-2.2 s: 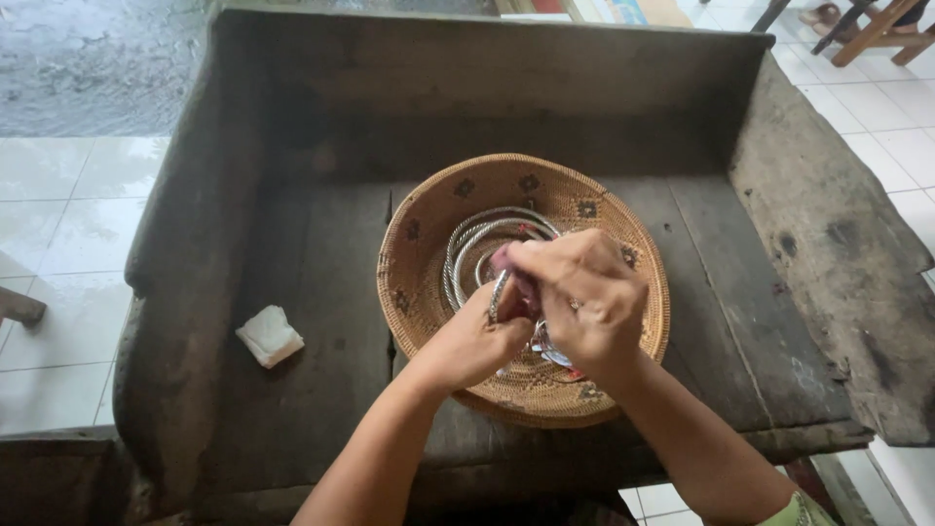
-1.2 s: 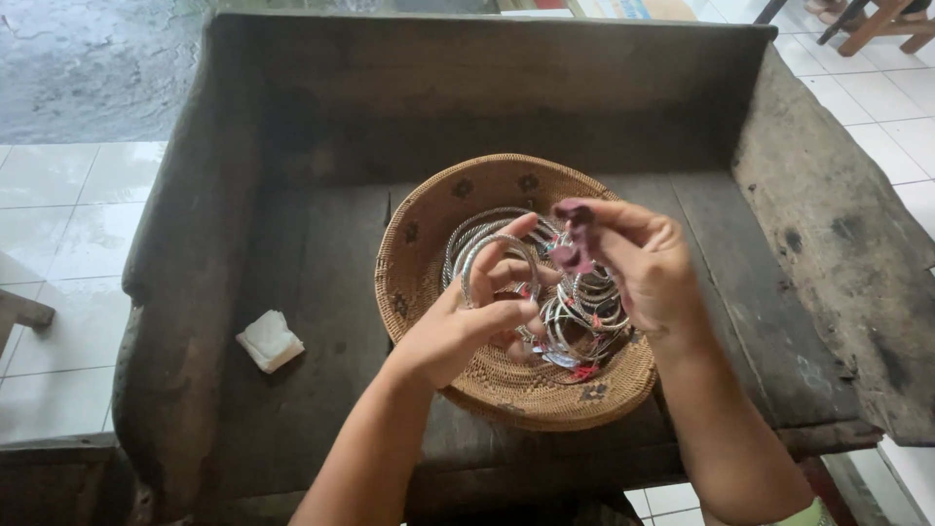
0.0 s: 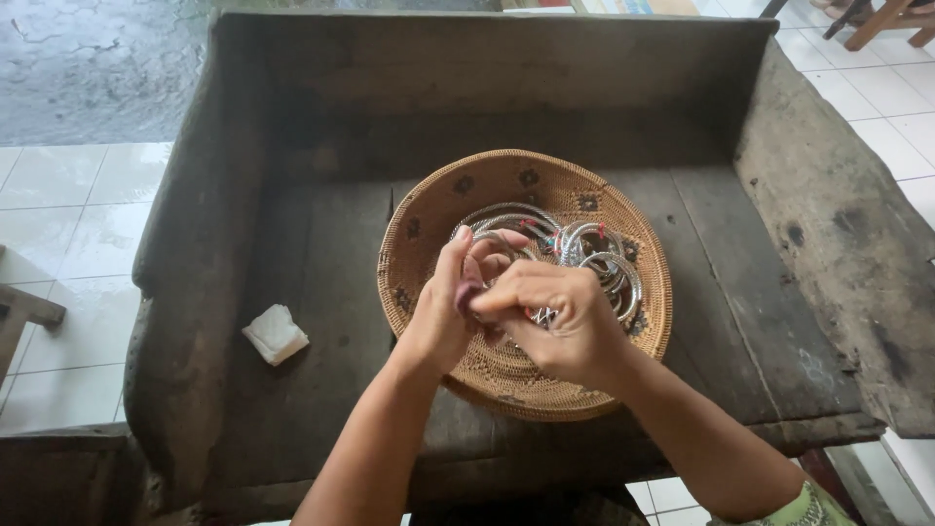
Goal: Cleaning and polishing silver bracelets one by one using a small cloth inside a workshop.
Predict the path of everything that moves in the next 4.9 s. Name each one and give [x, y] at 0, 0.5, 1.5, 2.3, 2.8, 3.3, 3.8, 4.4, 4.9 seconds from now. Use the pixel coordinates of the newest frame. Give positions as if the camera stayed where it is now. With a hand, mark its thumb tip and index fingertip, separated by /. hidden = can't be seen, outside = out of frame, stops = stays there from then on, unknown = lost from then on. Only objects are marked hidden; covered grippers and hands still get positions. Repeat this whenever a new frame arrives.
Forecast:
twisted silver bracelet: [485, 278] [497, 276] [491, 270] [537, 246] [542, 264] [546, 252] [536, 258] [550, 242] [540, 253]
small purple polishing cloth: [469, 297] [494, 297] [526, 287] [545, 252] [556, 258] [537, 264] [548, 264] [547, 268] [554, 254]
left hand: [456, 228]/[520, 238] [476, 235]/[524, 234] [472, 229]/[492, 220] [511, 259]/[535, 296] [535, 274]/[543, 314] [544, 287]/[547, 320] [520, 269]/[539, 312] [537, 274]/[554, 310] [524, 265]/[523, 323]
right hand: [481, 310]/[467, 316] [515, 289]/[498, 294] [546, 282]/[518, 268] [550, 236]/[538, 239] [536, 260]/[518, 230] [542, 255]/[516, 268] [553, 238]/[534, 223] [551, 233]/[535, 247] [562, 240]/[544, 213]

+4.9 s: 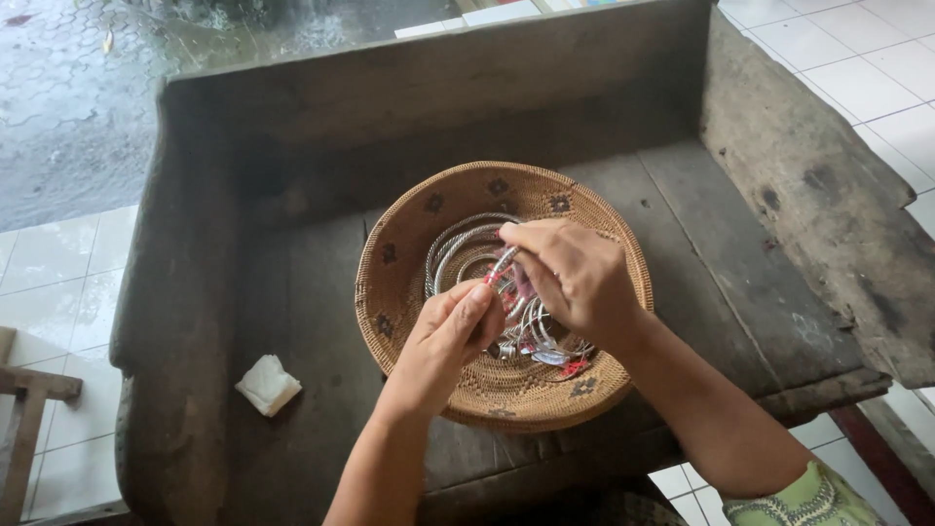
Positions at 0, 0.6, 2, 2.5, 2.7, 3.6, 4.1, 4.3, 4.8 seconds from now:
twisted silver bracelet: [501, 269] [514, 262] [501, 280] [507, 273] [498, 271] [487, 274] [498, 283] [512, 277] [521, 268]
small purple polishing cloth: [514, 269] [515, 277] [510, 271] [525, 278] [536, 267] [501, 255] [495, 261] [514, 249] [507, 252]
left hand: [487, 283]/[497, 340] [503, 301]/[515, 342] [489, 289]/[511, 315] [491, 288]/[511, 312] [459, 278]/[483, 299] [471, 278]/[492, 304] [500, 291]/[511, 308] [503, 296]/[518, 312] [501, 304]/[517, 315]
right hand: [519, 253]/[498, 230] [521, 244]/[492, 245] [510, 263]/[486, 241] [512, 267]/[494, 253] [535, 242]/[513, 233] [511, 261]/[504, 235] [508, 265]/[485, 257] [520, 258]/[505, 239] [521, 246]/[495, 240]

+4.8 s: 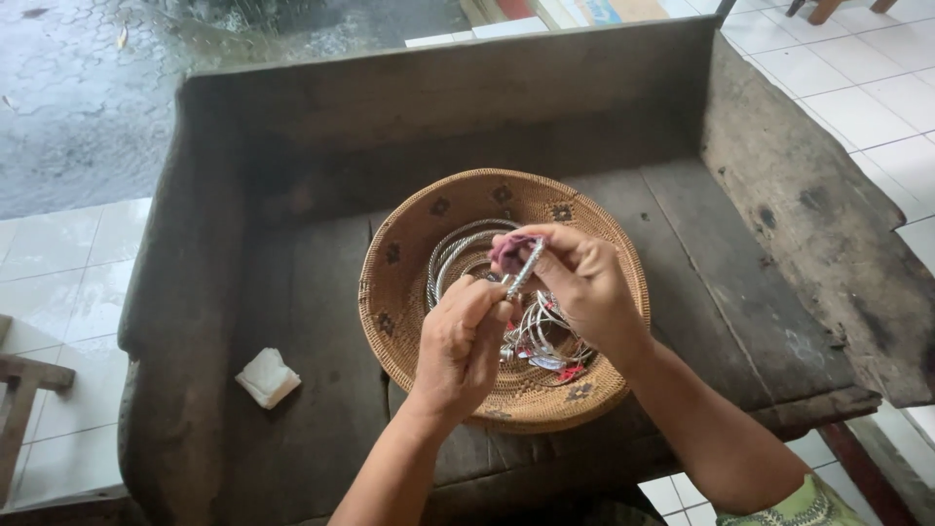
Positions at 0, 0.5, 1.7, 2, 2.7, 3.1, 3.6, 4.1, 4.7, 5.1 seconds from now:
twisted silver bracelet: [524, 272] [505, 289] [505, 290] [526, 269] [517, 263] [508, 285] [518, 267] [513, 270] [513, 266] [495, 264]
left hand: [504, 305]/[519, 317] [491, 284]/[515, 307] [508, 294]/[522, 324] [509, 299]/[518, 322] [502, 298]/[517, 332] [497, 292]/[518, 326] [496, 308]/[518, 326] [495, 286]/[519, 292] [486, 293]/[510, 306] [466, 277]/[491, 283]
right hand: [525, 251]/[500, 244] [510, 273]/[491, 244] [520, 284]/[484, 268] [530, 242]/[510, 229] [524, 251]/[507, 244] [516, 282]/[490, 256] [530, 247]/[506, 234] [523, 246]/[507, 229] [520, 249]/[502, 239] [506, 269]/[496, 264]

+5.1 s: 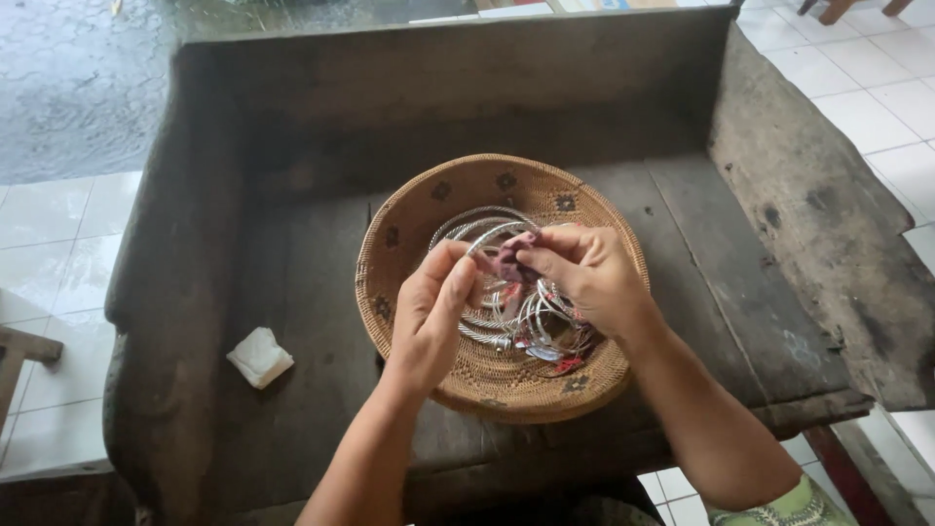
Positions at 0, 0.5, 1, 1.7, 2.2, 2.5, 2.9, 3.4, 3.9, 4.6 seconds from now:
twisted silver bracelet: [501, 251] [499, 252] [521, 283] [515, 256] [556, 279] [533, 288] [551, 283] [555, 274] [544, 267] [509, 250]
small purple polishing cloth: [516, 259] [535, 263] [533, 287] [551, 250] [566, 274] [561, 269] [554, 263] [567, 271] [558, 271] [531, 253]
left hand: [472, 264]/[497, 271] [456, 257]/[481, 281] [518, 284]/[532, 312] [475, 271]/[500, 297] [536, 305]/[553, 325] [536, 298]/[550, 317] [536, 300]/[550, 314] [537, 301]/[548, 310] [521, 285]/[545, 305] [478, 264]/[501, 288]
right hand: [512, 257]/[502, 252] [551, 243]/[521, 254] [539, 267]/[509, 261] [560, 234]/[519, 240] [584, 214]/[557, 277] [526, 278]/[536, 299] [577, 227]/[557, 271] [567, 209]/[563, 271] [579, 213]/[551, 280] [526, 242]/[501, 248]

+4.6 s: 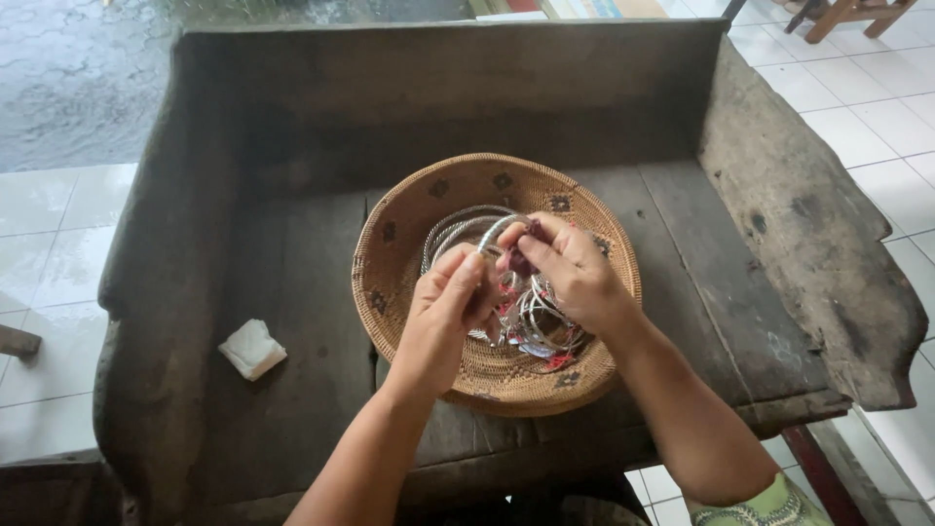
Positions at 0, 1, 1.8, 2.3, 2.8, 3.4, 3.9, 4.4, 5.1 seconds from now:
twisted silver bracelet: [505, 245] [511, 242] [507, 269] [503, 277] [503, 262] [511, 264] [501, 252] [512, 251] [522, 274]
small purple polishing cloth: [526, 250] [519, 254] [520, 249] [518, 259] [516, 269] [519, 263] [515, 258] [529, 251] [563, 272]
left hand: [475, 258]/[497, 282] [503, 274]/[531, 279] [482, 261]/[507, 284] [491, 271]/[504, 303] [474, 266]/[490, 302] [490, 268]/[506, 300] [468, 259]/[493, 284] [468, 256]/[491, 286] [492, 272]/[506, 308]
right hand: [522, 238]/[497, 244] [509, 237]/[496, 244] [524, 239]/[518, 230] [499, 256]/[490, 248] [510, 256]/[489, 267] [521, 250]/[499, 248] [509, 246]/[492, 258] [524, 240]/[503, 235] [550, 241]/[550, 293]

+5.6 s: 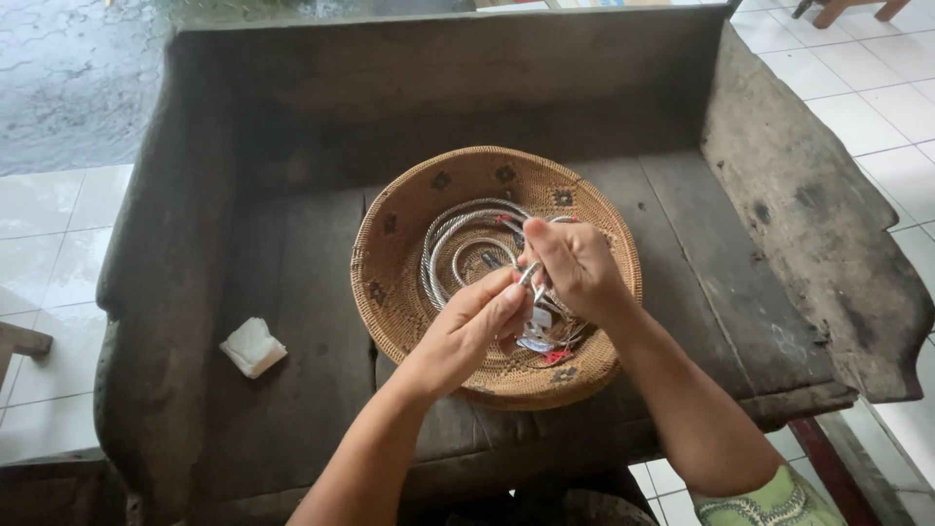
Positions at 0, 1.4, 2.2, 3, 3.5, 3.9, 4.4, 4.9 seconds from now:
twisted silver bracelet: [529, 276] [561, 263] [542, 272] [551, 255] [553, 256] [563, 249] [546, 264] [561, 255]
small purple polishing cloth: [538, 263] [579, 234] hidden [563, 233] [565, 237] [574, 230] [545, 248] [570, 228]
left hand: [521, 288]/[534, 319] [492, 259]/[517, 249] [542, 276]/[547, 304] [539, 275]/[547, 302] [534, 278]/[545, 305] [537, 280]/[551, 306] [538, 282]/[554, 297] [539, 285]/[554, 298]
right hand: [533, 223]/[539, 287] [580, 193]/[567, 253] [535, 231]/[535, 245] [575, 197]/[542, 241] [581, 210]/[558, 248] [572, 185]/[563, 252] [560, 205]/[534, 249] [592, 196]/[558, 243]

